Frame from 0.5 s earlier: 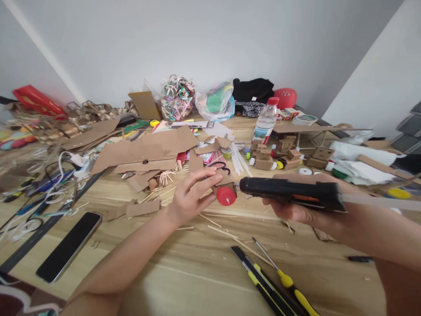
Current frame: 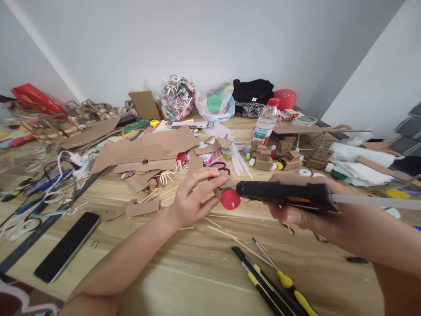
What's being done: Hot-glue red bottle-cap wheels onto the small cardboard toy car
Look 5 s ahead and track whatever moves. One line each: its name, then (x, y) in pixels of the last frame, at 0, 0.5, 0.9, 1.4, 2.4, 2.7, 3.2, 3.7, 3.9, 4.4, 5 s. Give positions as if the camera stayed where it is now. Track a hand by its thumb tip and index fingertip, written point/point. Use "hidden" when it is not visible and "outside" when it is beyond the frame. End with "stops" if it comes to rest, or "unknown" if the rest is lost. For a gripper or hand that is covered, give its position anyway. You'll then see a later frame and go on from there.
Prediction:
small cardboard toy car with red bottle-cap wheels: (228, 194) (230, 192) (233, 195) (234, 197) (230, 194) (233, 197) (236, 202) (239, 207) (239, 207) (239, 205) (236, 203)
black hot glue gun: (285, 195) (280, 185) (275, 177) (267, 175) (288, 177) (290, 188) (289, 194) (286, 197) (286, 197) (287, 194) (287, 190)
left hand: (216, 193)/(227, 177) (221, 197)/(222, 189) (223, 198)/(223, 190) (224, 200)/(223, 193) (221, 198)/(222, 191) (223, 200)/(224, 196) (225, 205)/(228, 201) (228, 209)/(231, 205) (228, 208)/(231, 206) (226, 206)/(229, 204) (224, 204)/(225, 200)

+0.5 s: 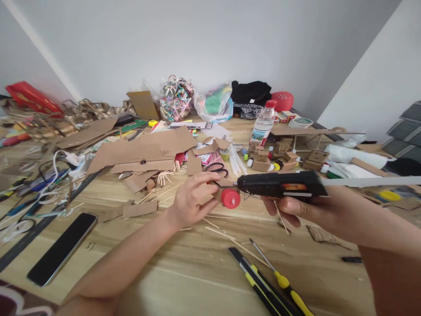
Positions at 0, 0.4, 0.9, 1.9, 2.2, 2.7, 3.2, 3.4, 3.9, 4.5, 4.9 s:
small cardboard toy car with red bottle-cap wheels: (228, 193) (231, 196) (231, 198) (228, 195) (230, 198) (233, 203) (236, 208) (237, 208) (236, 205) (234, 203) (233, 202)
black hot glue gun: (276, 186) (272, 178) (264, 176) (285, 178) (286, 189) (286, 195) (282, 198) (283, 198) (283, 195) (284, 191) (285, 189)
left hand: (218, 198)/(219, 190) (220, 199)/(220, 191) (221, 200)/(221, 194) (219, 199)/(219, 192) (221, 201)/(221, 197) (223, 206)/(225, 201) (226, 210)/(228, 206) (225, 209)/(229, 207) (223, 206)/(226, 205) (221, 205)/(223, 200) (221, 205)/(221, 197)

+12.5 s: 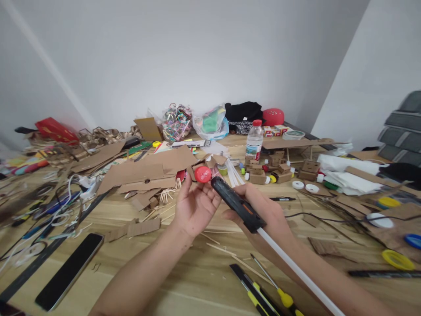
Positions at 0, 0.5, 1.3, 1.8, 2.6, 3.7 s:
small cardboard toy car with red bottle-cap wheels: (200, 173) (200, 172) (197, 172) (221, 191) (225, 190) (197, 172)
black hot glue gun: (237, 204) (238, 204) (248, 194) (264, 187) (267, 189) (235, 199)
left hand: (189, 168)/(201, 176) (190, 169)/(201, 175) (188, 174)/(199, 174) (216, 182)/(221, 191) (216, 184)/(219, 193) (194, 169)/(191, 176)
right hand: (229, 205)/(228, 201) (230, 209)/(230, 203) (224, 199)/(235, 200) (224, 200)/(234, 190) (226, 196)/(225, 180) (217, 204)/(222, 206)

